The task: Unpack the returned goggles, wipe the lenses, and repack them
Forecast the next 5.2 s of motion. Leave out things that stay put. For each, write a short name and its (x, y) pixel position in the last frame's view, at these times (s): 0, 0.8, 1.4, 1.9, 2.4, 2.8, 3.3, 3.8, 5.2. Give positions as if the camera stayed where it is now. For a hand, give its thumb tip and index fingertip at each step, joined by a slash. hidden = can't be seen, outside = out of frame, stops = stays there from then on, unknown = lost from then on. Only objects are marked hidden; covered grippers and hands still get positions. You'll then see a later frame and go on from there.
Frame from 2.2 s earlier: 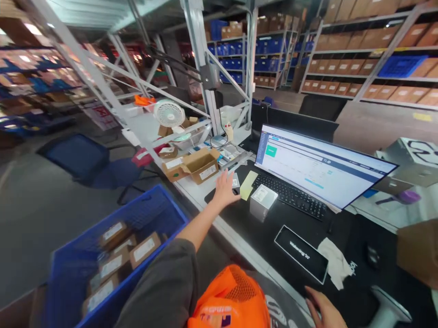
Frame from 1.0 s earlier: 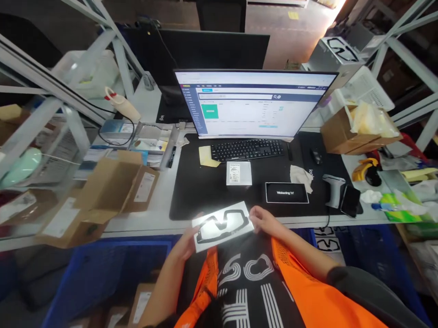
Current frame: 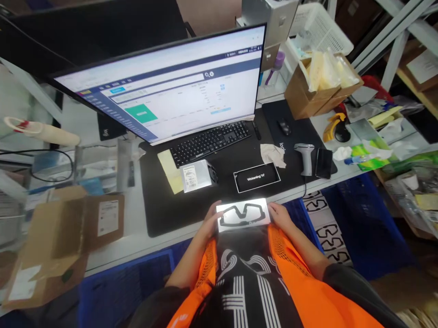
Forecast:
silver slide-out box with goggles print: (243, 215) (268, 210) (263, 240) (255, 220) (230, 209) (233, 215) (236, 209) (247, 203) (250, 203)
black Wakening goggles case: (257, 178) (257, 178) (257, 178) (257, 178) (257, 178) (257, 178) (257, 178) (257, 178) (264, 168)
left hand: (222, 212)/(220, 202) (238, 231)/(227, 196) (207, 295)/(185, 226) (208, 266)/(191, 218) (199, 230)/(203, 227) (207, 237)/(215, 231) (223, 217)/(226, 199) (228, 211)/(234, 196) (252, 189)/(236, 175)
right hand: (267, 206)/(269, 214) (309, 198)/(306, 202) (349, 213)/(343, 218) (327, 196)/(321, 200) (281, 199)/(277, 203) (276, 200)/(272, 201) (270, 193)/(273, 195) (291, 186)/(288, 182) (282, 152)/(288, 158)

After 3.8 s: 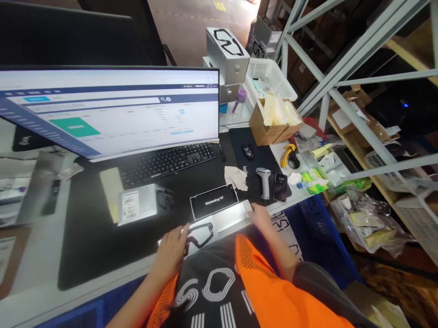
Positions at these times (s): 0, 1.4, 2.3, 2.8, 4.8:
black Wakening goggles case: (214, 201) (211, 200) (198, 248) (194, 248) (190, 247)
left hand: (179, 244)/(189, 226) (205, 218)/(183, 205) (186, 267)/(185, 237) (179, 268)/(181, 240) (174, 267)/(174, 242)
right hand: (250, 212)/(249, 207) (230, 183)/(236, 189) (212, 205)/(207, 213) (217, 195)/(218, 197) (212, 203)/(213, 198)

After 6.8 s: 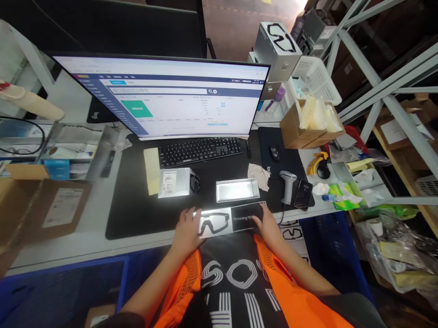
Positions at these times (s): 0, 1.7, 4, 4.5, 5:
silver slide-out box with goggles print: (222, 221) (212, 221) hidden (308, 214) (308, 214)
right hand: (254, 216)/(259, 204) (224, 241)/(231, 209) unknown

